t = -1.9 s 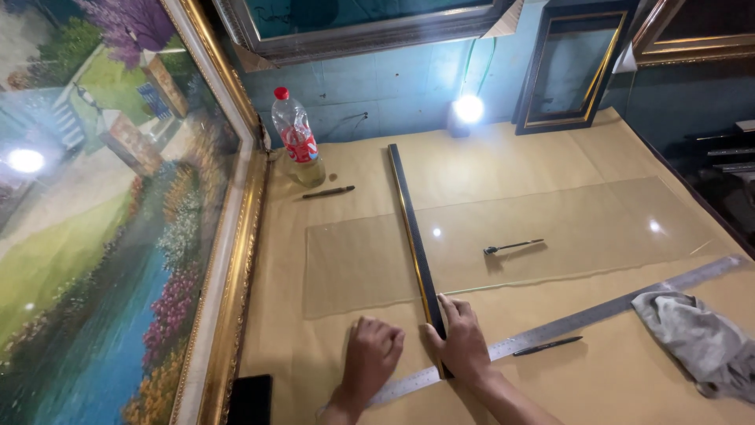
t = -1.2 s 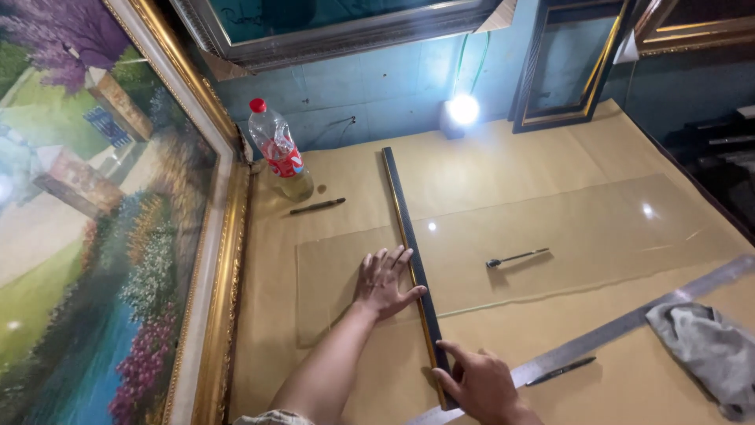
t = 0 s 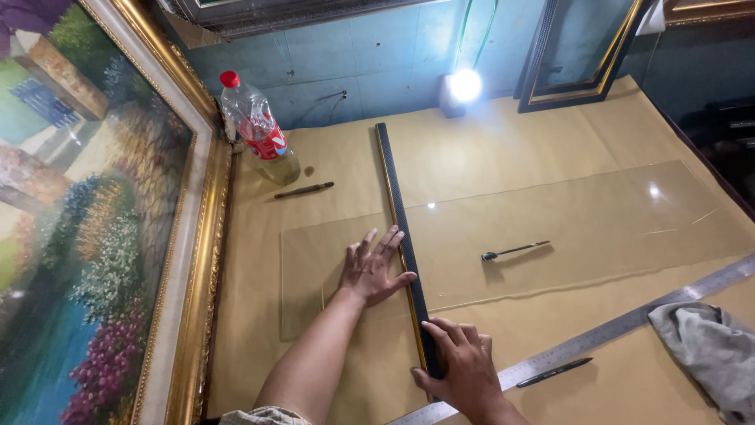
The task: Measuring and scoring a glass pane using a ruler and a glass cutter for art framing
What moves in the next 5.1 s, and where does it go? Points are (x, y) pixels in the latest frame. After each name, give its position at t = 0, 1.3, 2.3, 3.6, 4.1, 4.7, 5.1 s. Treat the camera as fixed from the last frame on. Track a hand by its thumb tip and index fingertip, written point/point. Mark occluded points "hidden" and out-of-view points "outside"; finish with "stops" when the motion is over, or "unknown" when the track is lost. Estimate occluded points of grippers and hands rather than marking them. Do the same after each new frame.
small black-tipped brush: (516, 249) (516, 249) (516, 249) (516, 249) (516, 249) (513, 251) (487, 255)
left hand: (414, 275)/(401, 233) (417, 277)/(403, 234) (417, 277)/(402, 234) (418, 284)/(401, 234) (416, 307)/(403, 231) stops
right hand: (416, 374)/(425, 323) (421, 374)/(428, 325) (420, 375)/(426, 326) (417, 375)/(424, 327) (416, 374)/(423, 327) (525, 259)/(517, 239) (488, 269)/(492, 266)

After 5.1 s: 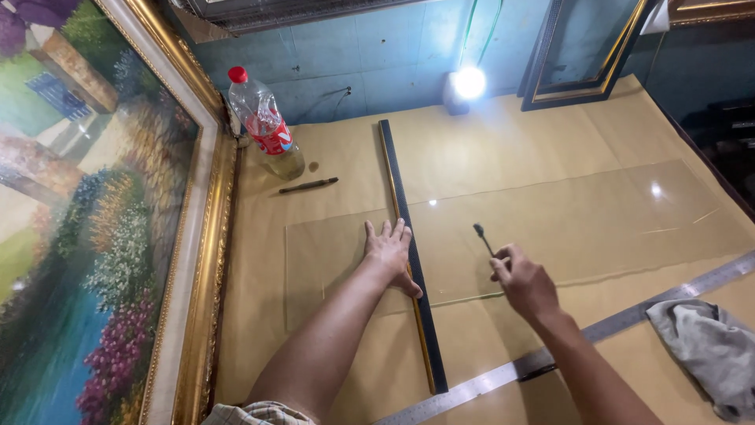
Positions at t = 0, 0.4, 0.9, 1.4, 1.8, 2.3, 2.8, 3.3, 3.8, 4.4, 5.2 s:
small black-tipped brush: (490, 249) (438, 281) (421, 212) (447, 313) (493, 266) (525, 235) stops
right hand: (491, 263)/(494, 260) (446, 295)/(448, 285) (421, 216)/(420, 212) (458, 328)/(452, 320) (498, 280)/(503, 266) (431, 307)/(438, 285) (417, 344)/(432, 305) stops

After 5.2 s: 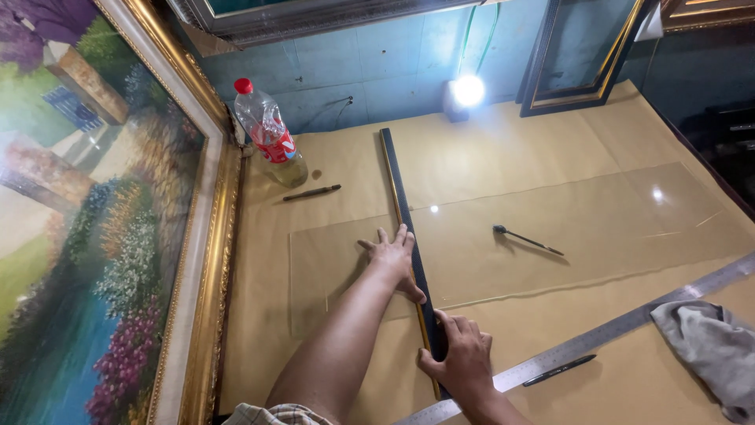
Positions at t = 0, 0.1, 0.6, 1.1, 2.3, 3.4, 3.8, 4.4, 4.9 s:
black and gold frame molding strip: (414, 255) (414, 254) (412, 249) (400, 209) (413, 250) stops
pen-shaped glass cutter: (311, 192) (311, 192) (311, 192) (310, 196) (455, 297) (443, 284) (445, 288) (442, 320) (431, 287)
left hand: (425, 306)/(410, 234) (425, 306)/(410, 233) (417, 297)/(413, 236) (415, 294)/(399, 240) (426, 300)/(410, 232) (422, 298)/(410, 233) stops
right hand: (424, 354)/(437, 312) (424, 353)/(436, 311) (411, 233)/(411, 224) (333, 204)/(328, 204) (459, 302)/(455, 293) (450, 292)/(451, 289) (444, 288)/(445, 282) (445, 321)/(449, 322) (437, 297)/(440, 291)

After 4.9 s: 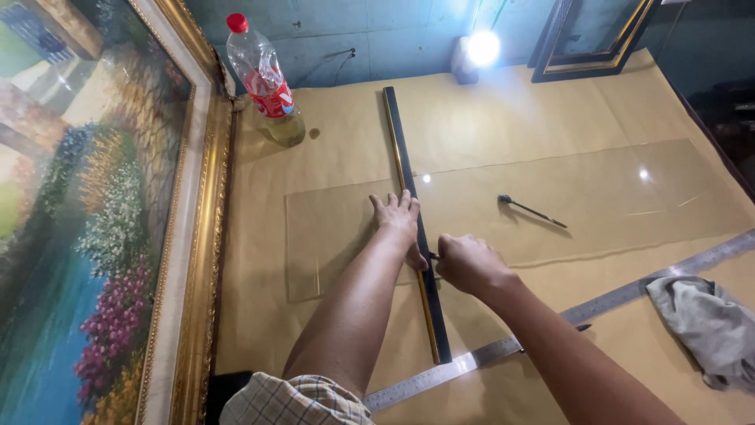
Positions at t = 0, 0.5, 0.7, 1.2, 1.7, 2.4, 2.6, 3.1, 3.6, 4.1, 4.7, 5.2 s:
pen-shaped glass cutter: (436, 256) (446, 290) (441, 263) (436, 266) (433, 247) (416, 176) (425, 217) (455, 259) (428, 228) (442, 251) (428, 243) (443, 268)
left hand: (422, 265)/(416, 202) (423, 265)/(415, 203) (420, 263)/(416, 204) (420, 260)/(415, 202) (420, 262)/(416, 202) (427, 268)/(412, 201) (418, 258)/(415, 199) (418, 265)/(416, 204) (418, 261)/(416, 204) (419, 264)/(415, 204) (416, 247)/(415, 202) (416, 262)/(415, 205)
right hand: (441, 266)/(443, 260) (453, 287)/(452, 291) (446, 265)/(446, 263) (441, 266)/(443, 261) (436, 251)/(438, 249) (415, 181)/(423, 180) (430, 225)/(432, 219) (458, 265)/(451, 260) (431, 232)/(431, 233) (446, 255)/(443, 254) (434, 249)/(435, 243) (449, 267)/(451, 267)

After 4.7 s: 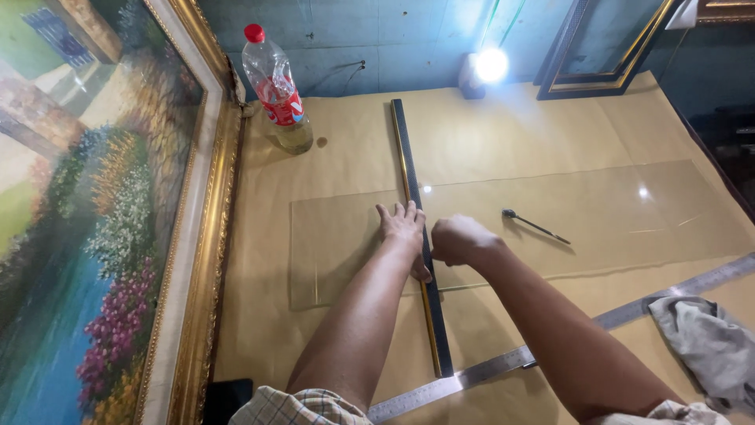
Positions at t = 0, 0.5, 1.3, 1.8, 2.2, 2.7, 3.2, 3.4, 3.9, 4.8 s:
pen-shaped glass cutter: (433, 254) (448, 279) (427, 224) (429, 232) (442, 281) (442, 299) (447, 288) (453, 281) (435, 247) (435, 273)
left hand: (422, 257)/(422, 213) (421, 272)/(422, 215) (432, 281)/(418, 212) (422, 270)/(422, 211) (431, 282)/(418, 209) (430, 283)/(419, 210) (431, 285)/(419, 211) (432, 283)/(418, 215) (422, 276)/(420, 214) (422, 272)/(420, 214)
right hand: (439, 260)/(440, 254) (455, 278)/(456, 279) (439, 231)/(439, 219) (433, 232)/(437, 233) (430, 302)/(441, 281) (427, 323)/(441, 298) (462, 292)/(447, 294) (462, 284)/(454, 278) (442, 250)/(434, 250) (441, 273)/(441, 276)

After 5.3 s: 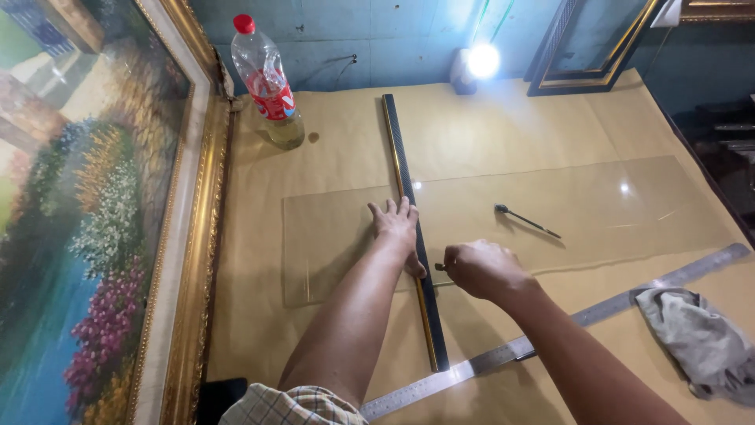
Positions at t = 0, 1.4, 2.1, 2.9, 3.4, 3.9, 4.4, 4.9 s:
black and gold frame molding strip: (414, 227) (414, 225) (413, 226) (413, 227) (417, 237) (419, 235) (407, 231) (401, 301)
pen-shaped glass cutter: (442, 267) (413, 185) (411, 181) (418, 217) (442, 307) (455, 282) (494, 281) (524, 283)
left hand: (417, 269)/(415, 210) (424, 274)/(412, 206) (424, 274)/(412, 208) (424, 276)/(412, 209) (420, 274)/(417, 218) (431, 282)/(416, 213) (403, 281)/(411, 235) (406, 314)/(410, 295)
right hand: (450, 261)/(446, 269) (414, 180)/(416, 181) (414, 174)/(416, 178) (421, 218)/(427, 217) (453, 309)/(443, 307) (433, 304)/(450, 290) (491, 320)/(505, 299) (530, 320)/(532, 295)

